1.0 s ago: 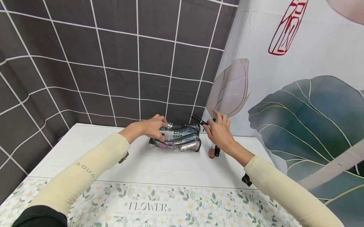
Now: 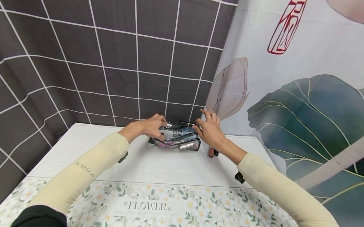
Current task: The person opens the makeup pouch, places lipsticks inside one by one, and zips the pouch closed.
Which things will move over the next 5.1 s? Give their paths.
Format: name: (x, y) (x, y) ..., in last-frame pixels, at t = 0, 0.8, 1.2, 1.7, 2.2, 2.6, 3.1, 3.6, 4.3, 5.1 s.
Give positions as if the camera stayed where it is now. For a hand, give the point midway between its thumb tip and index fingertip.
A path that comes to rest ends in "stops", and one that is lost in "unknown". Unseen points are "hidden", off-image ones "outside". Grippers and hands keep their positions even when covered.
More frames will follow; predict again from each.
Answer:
slim black lipstick tube: (187, 124) (177, 129) hidden hidden hidden hidden hidden hidden hidden hidden
right hand: (196, 126) (185, 130) (184, 131) (194, 127) (209, 127) (213, 133) (223, 145) (226, 149) (228, 151) (230, 151)

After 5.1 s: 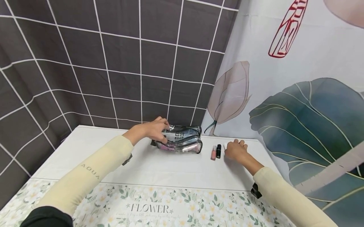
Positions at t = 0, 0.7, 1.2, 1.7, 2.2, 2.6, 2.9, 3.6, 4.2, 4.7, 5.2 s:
white lipstick tube: (225, 149) (223, 140) (221, 137) (215, 132) (211, 129) (206, 126) (203, 126) (192, 125) (185, 130) (184, 132) hidden
right hand: (232, 153) (230, 147) (228, 142) (222, 137) (217, 133) (212, 131) (209, 129) (197, 128) (191, 133) stops

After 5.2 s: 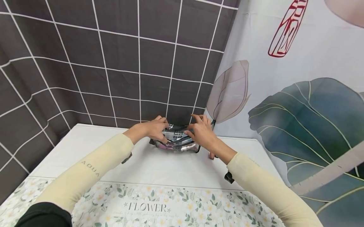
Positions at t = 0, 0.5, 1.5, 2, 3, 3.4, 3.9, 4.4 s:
right hand: (188, 132) (191, 130) (209, 129) (216, 140) (221, 149) (224, 153) stops

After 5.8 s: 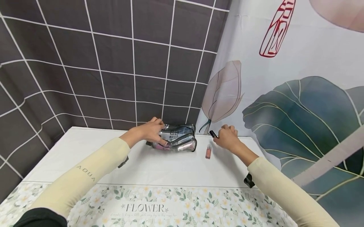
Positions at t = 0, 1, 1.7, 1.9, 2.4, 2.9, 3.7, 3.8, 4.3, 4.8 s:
square black lipstick: (214, 135) (203, 126) (192, 124) (188, 125) (179, 126) (177, 128) hidden hidden hidden hidden
right hand: (221, 141) (210, 130) (198, 127) (194, 126) (184, 127) (182, 131) (183, 132) (184, 131) (196, 125) (208, 141)

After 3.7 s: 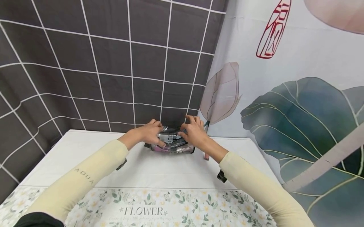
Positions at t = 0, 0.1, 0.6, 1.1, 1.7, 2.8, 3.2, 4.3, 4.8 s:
pink lip gloss with silver cap: (206, 156) (206, 156) (206, 156) (206, 156) (206, 155) (210, 157) (209, 152) (193, 127) (183, 128)
right hand: (182, 133) (182, 133) (194, 127) (207, 142) (209, 155) (213, 156) (216, 154) (200, 129) (190, 131)

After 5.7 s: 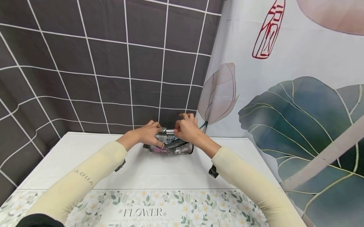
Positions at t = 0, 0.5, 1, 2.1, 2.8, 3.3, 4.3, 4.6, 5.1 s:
left hand: (164, 139) (165, 138) (165, 138) (168, 138) (174, 138) stops
right hand: (177, 133) (176, 135) (178, 133) (196, 131) (196, 140) (196, 143) (197, 143) (198, 143) (201, 138)

